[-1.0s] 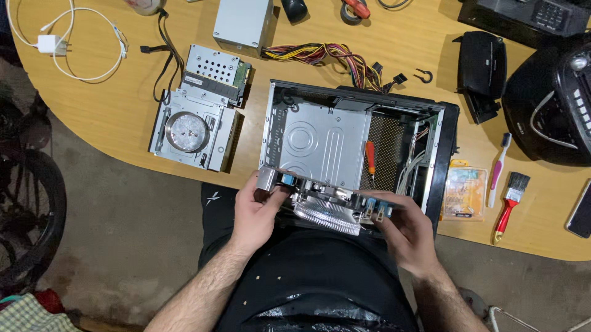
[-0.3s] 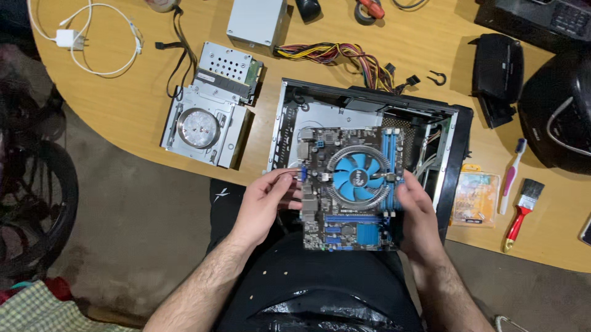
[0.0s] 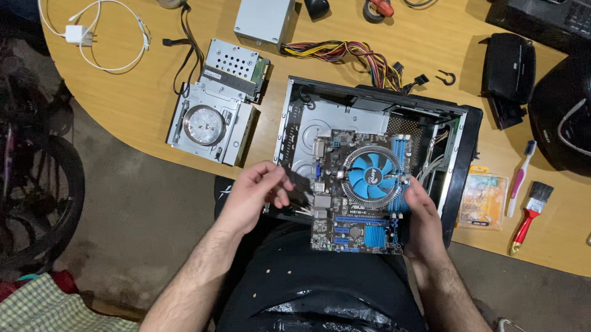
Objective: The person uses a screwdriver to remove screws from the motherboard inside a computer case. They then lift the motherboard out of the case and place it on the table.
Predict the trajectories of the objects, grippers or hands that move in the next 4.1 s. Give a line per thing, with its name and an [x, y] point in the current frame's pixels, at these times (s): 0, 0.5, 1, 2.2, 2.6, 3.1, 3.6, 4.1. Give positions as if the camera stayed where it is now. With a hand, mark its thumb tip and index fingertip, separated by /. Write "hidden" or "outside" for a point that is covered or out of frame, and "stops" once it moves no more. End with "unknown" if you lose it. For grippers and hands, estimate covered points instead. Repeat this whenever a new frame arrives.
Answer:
motherboard with blue cooling fan: [360, 192] [364, 190] [366, 185] [347, 184] [426, 188] [369, 166] [287, 144] [204, 147]
left hand: [281, 170]/[285, 180] [251, 171]/[277, 162] [309, 191]/[314, 178] [308, 183]/[315, 176] [291, 173]/[302, 178] [310, 208]/[306, 171] [276, 204]/[270, 178] [203, 193]/[198, 176]
right hand: [407, 188]/[398, 167] [416, 193]/[410, 175] [408, 198]/[413, 178] [381, 195]/[393, 168] [466, 199]/[469, 179] [404, 184]/[419, 161] [305, 176]/[318, 133] [240, 181]/[251, 142]

